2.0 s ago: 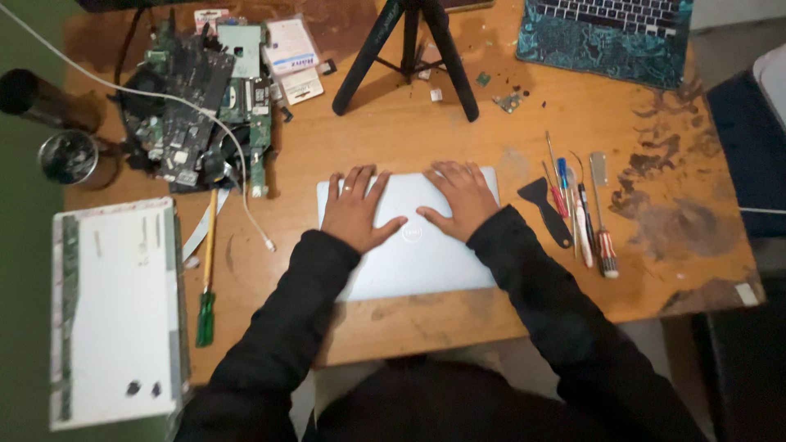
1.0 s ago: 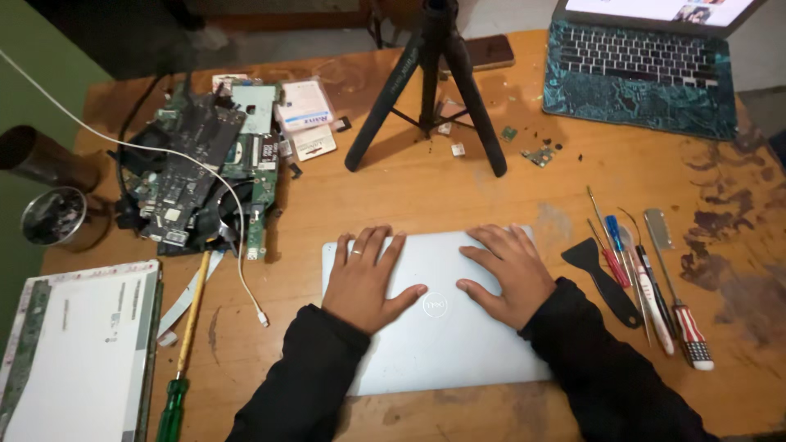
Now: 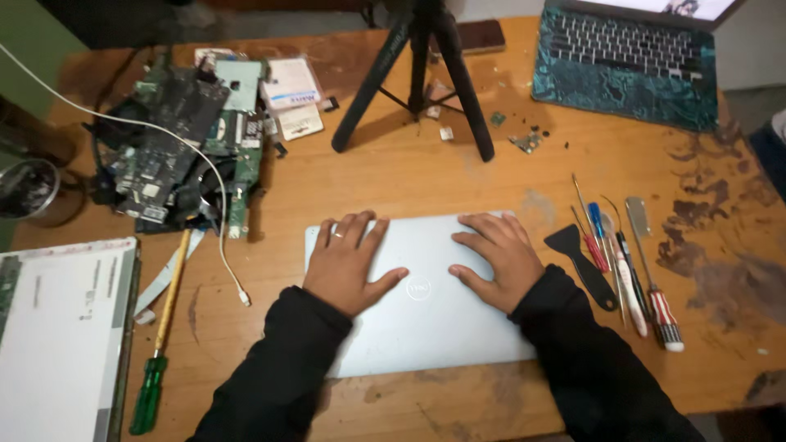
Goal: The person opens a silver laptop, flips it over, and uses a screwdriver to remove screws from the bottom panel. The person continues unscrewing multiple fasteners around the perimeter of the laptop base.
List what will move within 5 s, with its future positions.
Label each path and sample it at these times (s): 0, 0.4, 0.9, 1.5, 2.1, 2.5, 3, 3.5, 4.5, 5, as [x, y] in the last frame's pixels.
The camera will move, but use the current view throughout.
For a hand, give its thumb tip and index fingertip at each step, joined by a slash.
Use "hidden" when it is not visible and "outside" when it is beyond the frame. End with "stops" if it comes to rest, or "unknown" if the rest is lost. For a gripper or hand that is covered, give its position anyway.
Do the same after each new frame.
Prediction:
silver Dell laptop: [419, 292] [419, 292] [419, 292] [419, 292] [419, 292] [419, 292] [419, 292] [419, 292] [434, 282] [431, 272]
left hand: [404, 271]/[381, 219] [394, 260]/[381, 220] [394, 262]/[381, 222] [391, 258]/[377, 218] [190, 88]/[194, 97] [179, 82]/[145, 61] [400, 312]/[391, 251] [394, 314]/[390, 251] [263, 283]/[342, 254] [257, 308]/[330, 240]
right hand: [453, 269]/[458, 236] [455, 268]/[458, 238] [459, 264]/[460, 240] [463, 259]/[463, 236] [597, 139]/[588, 148] [755, 77]/[732, 47] [455, 380]/[426, 298] [449, 373]/[431, 338] [472, 347]/[455, 327] [462, 312]/[447, 296]

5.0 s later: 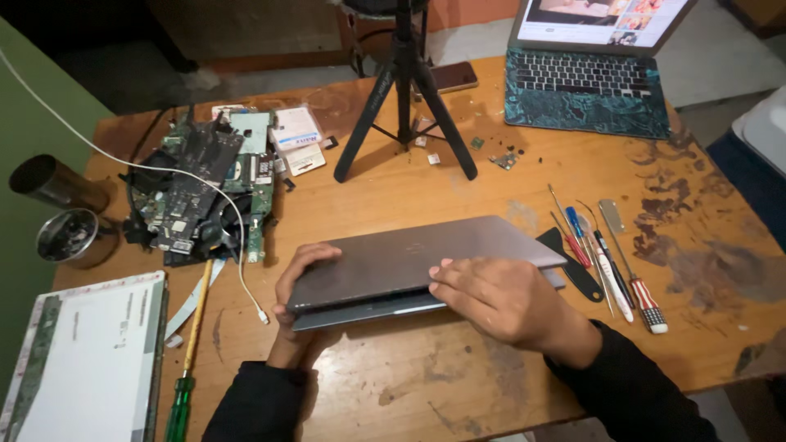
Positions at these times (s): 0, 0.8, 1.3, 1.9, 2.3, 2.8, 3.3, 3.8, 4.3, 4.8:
silver Dell laptop: [424, 273] [421, 284] [420, 289] [418, 284] [417, 290] [420, 288] [420, 282] [414, 249] [411, 239] [412, 240]
left hand: [273, 311]/[333, 255] [333, 358]/[308, 240] [336, 373]/[337, 274] [331, 369]/[329, 286] [331, 374]/[332, 299] [332, 341]/[319, 274] [330, 343]/[326, 273] [329, 343]/[322, 270] [325, 344]/[322, 272] [319, 279]/[312, 267]
right hand: [451, 297]/[436, 283] [456, 274]/[435, 266] [451, 275]/[443, 266] [483, 267]/[522, 235] [528, 279]/[510, 236] [519, 249]/[503, 219] [522, 205]/[508, 209] [518, 171]/[508, 197] [504, 155]/[501, 193] [511, 158]/[493, 185]

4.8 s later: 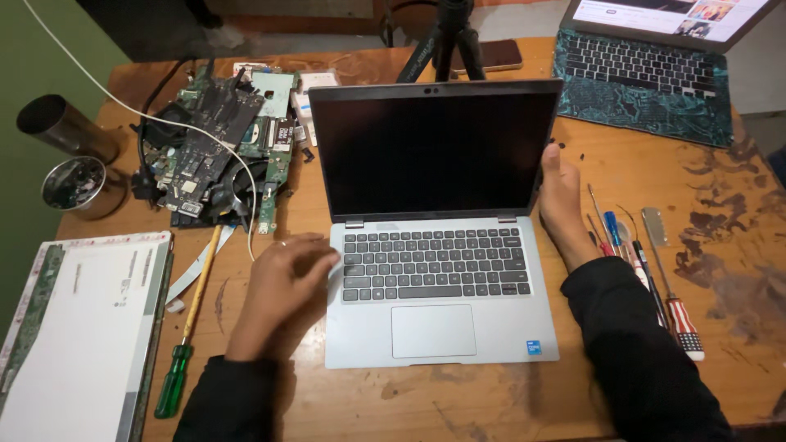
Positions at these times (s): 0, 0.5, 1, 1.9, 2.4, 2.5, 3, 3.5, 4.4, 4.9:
silver Dell laptop: [435, 226] [436, 227] [435, 221] [434, 238] [434, 272] [435, 276] [437, 281] [434, 284] [452, 267] [472, 256]
left hand: [337, 257]/[330, 244] [317, 192]/[319, 180] [317, 208]/[334, 176] [298, 197]/[320, 187] [320, 216]/[321, 223] [321, 229]/[323, 230] [330, 261]/[321, 233] [335, 268]/[312, 256] [344, 249]/[345, 254] [311, 255]/[317, 228]
right hand: [554, 147]/[529, 175] [538, 154]/[546, 178] [570, 143]/[530, 154] [603, 166]/[546, 183] [529, 195]/[536, 215] [524, 217]/[544, 224] [518, 255]/[552, 235] [512, 267]/[548, 256] [576, 231]/[552, 217] [593, 266]/[604, 237]

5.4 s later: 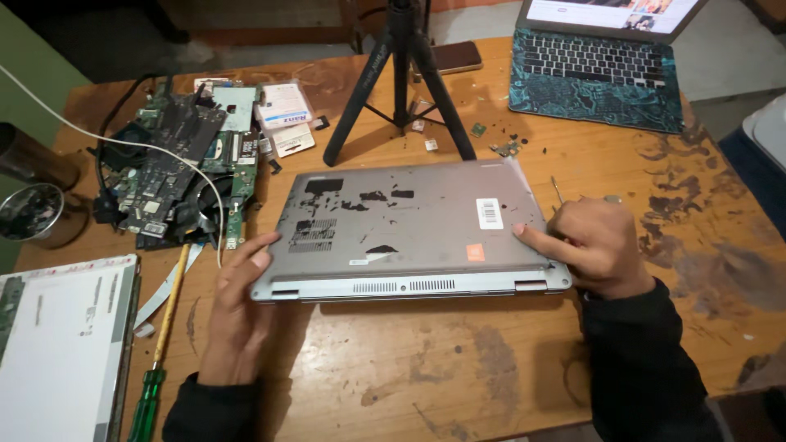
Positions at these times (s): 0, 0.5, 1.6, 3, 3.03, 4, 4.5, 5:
silver Dell laptop: [409, 231] [407, 210] [412, 231] [384, 249] [381, 256] [388, 285] [422, 248] [382, 258]
left hand: [262, 256]/[277, 234] [274, 269]/[277, 223] [287, 265]/[295, 230] [220, 272]/[265, 228] [228, 272]/[270, 230] [247, 278]/[327, 254] [323, 298]/[338, 259] [277, 276]/[300, 248]
right hand: [538, 238]/[517, 228] [534, 217]/[530, 165] [520, 193]/[505, 178] [537, 245]/[488, 239] [544, 249]/[488, 246] [462, 316]/[428, 316] [441, 340]/[418, 315] [510, 221]/[490, 233]

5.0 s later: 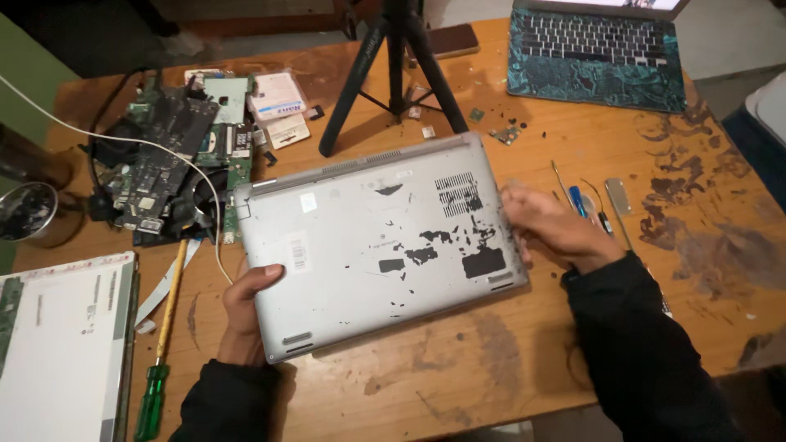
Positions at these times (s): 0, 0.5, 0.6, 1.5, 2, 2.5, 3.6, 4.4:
silver Dell laptop: [381, 246] [398, 257] [399, 253] [408, 265] [408, 265] [408, 265] [413, 273] [413, 281]
screwdriver with American flag handle: [639, 264] [639, 264] [639, 264] [648, 263] [651, 263] [667, 247] [523, 198] [490, 167]
left hand: [275, 266]/[298, 237] [299, 245]/[295, 237] [305, 245]/[293, 233] [313, 251]/[287, 241] [323, 253]/[300, 258] [326, 255]/[305, 256] [324, 255]/[300, 218] [323, 255]/[299, 221]
right hand: [511, 203]/[491, 216] [486, 223]/[488, 239] [485, 222]/[489, 239] [560, 183]/[571, 197] [621, 218]/[634, 224] [648, 197]/[659, 197] [504, 188]/[501, 193] [533, 174]/[520, 163]

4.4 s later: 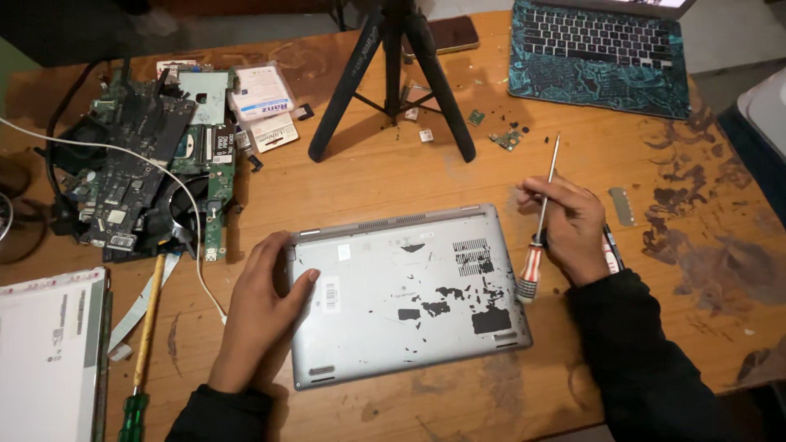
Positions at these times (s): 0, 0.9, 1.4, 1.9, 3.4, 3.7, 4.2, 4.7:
screwdriver with American flag handle: [538, 239] [587, 246] [598, 118] [553, 128] [527, 148] [547, 155] [547, 160] [528, 138]
left hand: [314, 272]/[287, 234] [314, 278]/[287, 238] [312, 278]/[288, 239] [314, 278]/[288, 239] [510, 177]/[513, 166] [520, 183]/[521, 170] [523, 185]/[516, 182] [515, 184]/[512, 170]
right hand: [540, 189]/[527, 176] [571, 187]/[569, 169] [541, 158]/[526, 181] [507, 166]/[505, 187] [505, 190]/[514, 183] [539, 172]/[564, 143] [544, 164]/[547, 150] [515, 164]/[521, 151]

